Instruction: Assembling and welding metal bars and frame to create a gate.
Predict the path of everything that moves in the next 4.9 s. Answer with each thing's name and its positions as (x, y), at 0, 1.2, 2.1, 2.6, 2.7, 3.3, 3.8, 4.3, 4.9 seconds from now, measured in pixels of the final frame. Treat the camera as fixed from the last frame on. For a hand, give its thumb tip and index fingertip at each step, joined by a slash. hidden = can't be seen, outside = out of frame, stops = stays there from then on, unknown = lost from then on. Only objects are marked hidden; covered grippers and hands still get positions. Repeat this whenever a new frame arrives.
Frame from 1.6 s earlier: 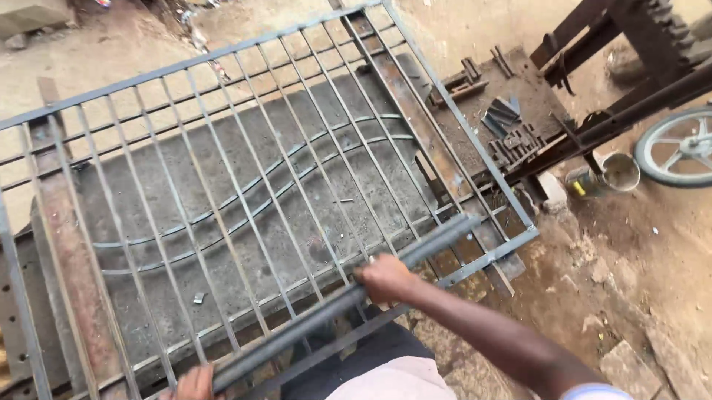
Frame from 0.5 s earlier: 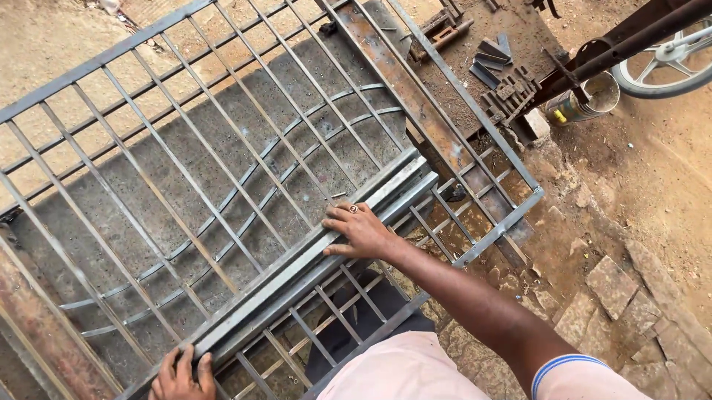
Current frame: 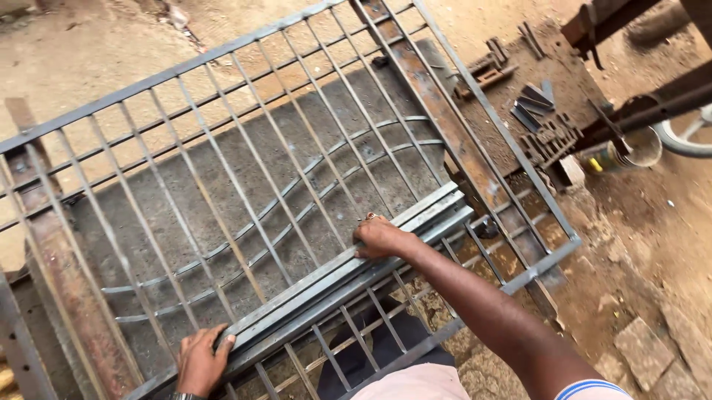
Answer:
long steel angle bar: (300, 286) (167, 92) (171, 79) (154, 82) (152, 83) (150, 85) (163, 81) (164, 70) (150, 51)
left hand: (231, 338)/(220, 326) (143, 137)/(134, 126) (122, 142)/(91, 128) (119, 133)/(96, 121) (117, 132)/(94, 119) (131, 135)/(106, 120) (133, 137)/(108, 120) (125, 130)/(100, 124) (106, 111)/(54, 109)
right hand: (358, 256)/(361, 244) (262, 72)/(257, 59) (259, 69)/(272, 38) (265, 59)/(277, 31) (263, 58)/(274, 28) (260, 70)/(280, 36) (261, 66)/(282, 45) (272, 66)/(275, 32) (261, 61)/(266, 28)

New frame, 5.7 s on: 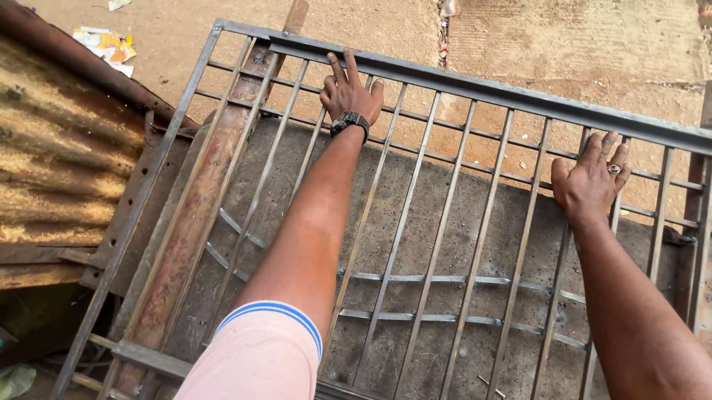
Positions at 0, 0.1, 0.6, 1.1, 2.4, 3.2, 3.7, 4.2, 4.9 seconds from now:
long steel angle bar: (498, 94) (496, 93) (447, 110) stops
left hand: (377, 82)/(342, 45) (378, 84)/(342, 42) (340, 369)/(343, 330) outside outside outside outside outside outside
right hand: (561, 159)/(601, 133) (563, 160)/(603, 133) (553, 174)/(594, 150) outside outside outside outside outside outside

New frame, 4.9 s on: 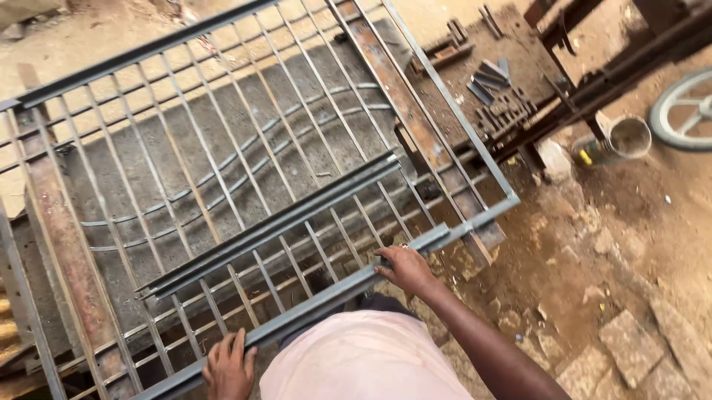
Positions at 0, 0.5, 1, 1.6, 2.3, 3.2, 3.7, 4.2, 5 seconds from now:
long steel angle bar: (300, 313) (320, 312) (320, 312) (320, 312) (320, 312) (320, 312) (287, 324) (296, 328) (298, 324)
short steel angle bar: (270, 219) (278, 217) (281, 224) (288, 256) (327, 223) (382, 129) (372, 131) (363, 132) (376, 158)
short steel angle bar: (275, 228) (275, 228) (275, 228) (290, 268) (279, 267) (265, 266) (253, 268) stops
left hand: (254, 350)/(242, 331) (263, 350)/(246, 334) (264, 334)/(247, 317) (250, 273)/(251, 280) (258, 266)/(255, 275) (253, 277)/(244, 283) (314, 320)/(306, 302) (304, 326)/(299, 310) (299, 330)/(298, 311)
right hand: (376, 270)/(377, 252) (344, 178)/(348, 164) (346, 192)/(355, 173) (348, 232)/(361, 220) (370, 229)/(386, 222) (420, 182)/(427, 187) unknown

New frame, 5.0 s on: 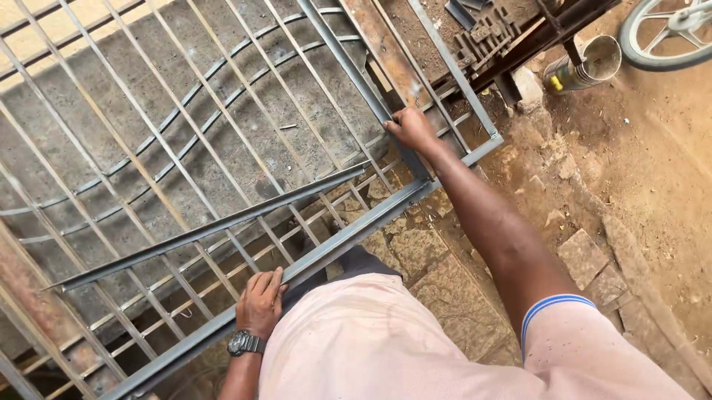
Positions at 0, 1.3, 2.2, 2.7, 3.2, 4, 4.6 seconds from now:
long steel angle bar: (284, 280) (284, 277) (288, 283) (296, 274) (296, 274) (299, 271) (291, 272)
short steel angle bar: (362, 87) (350, 38) (357, 86) (358, 73) (355, 69) stops
right hand: (383, 125)/(391, 126) (391, 113)/(395, 113) (399, 154)/(396, 137) (402, 156)/(401, 136) (405, 155)/(404, 134) (407, 162)/(409, 141) (410, 166)/(417, 156)

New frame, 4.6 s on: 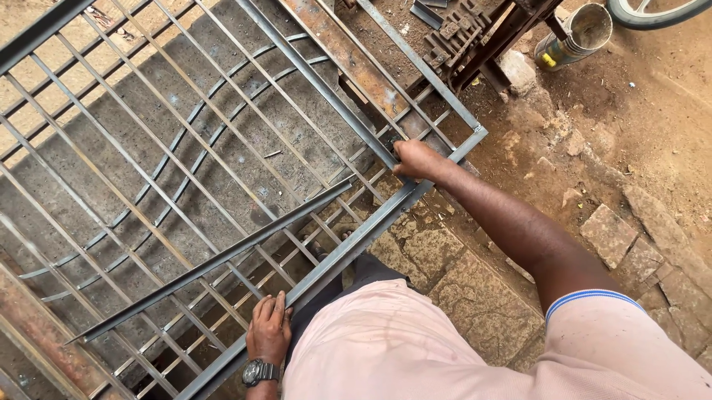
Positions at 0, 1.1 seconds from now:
long steel angle bar: (296, 293) (270, 309)
left hand: (288, 311)/(282, 292) (299, 299)/(280, 283)
right hand: (396, 171)/(402, 160) (407, 178)/(415, 169)

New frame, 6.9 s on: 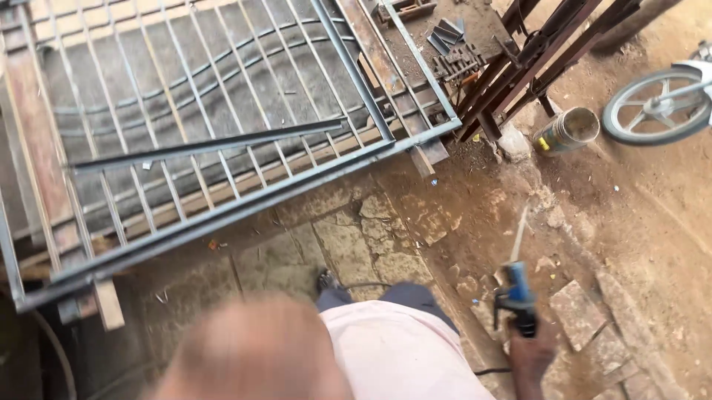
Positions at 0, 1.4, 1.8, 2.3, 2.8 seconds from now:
short steel angle bar: (350, 64) (362, 67) (364, 69) (365, 65) (364, 61)
blue and black welding electrode holder: (518, 298) (477, 210) (483, 210) (481, 206) (478, 205)
left hand: (248, 307)/(250, 305) (385, 70)/(371, 79) (384, 75)/(372, 77) stops
right hand: (509, 321)/(533, 312) (448, 225)/(479, 214) (463, 212)/(478, 217) (455, 212)/(477, 214) (449, 214)/(475, 207)

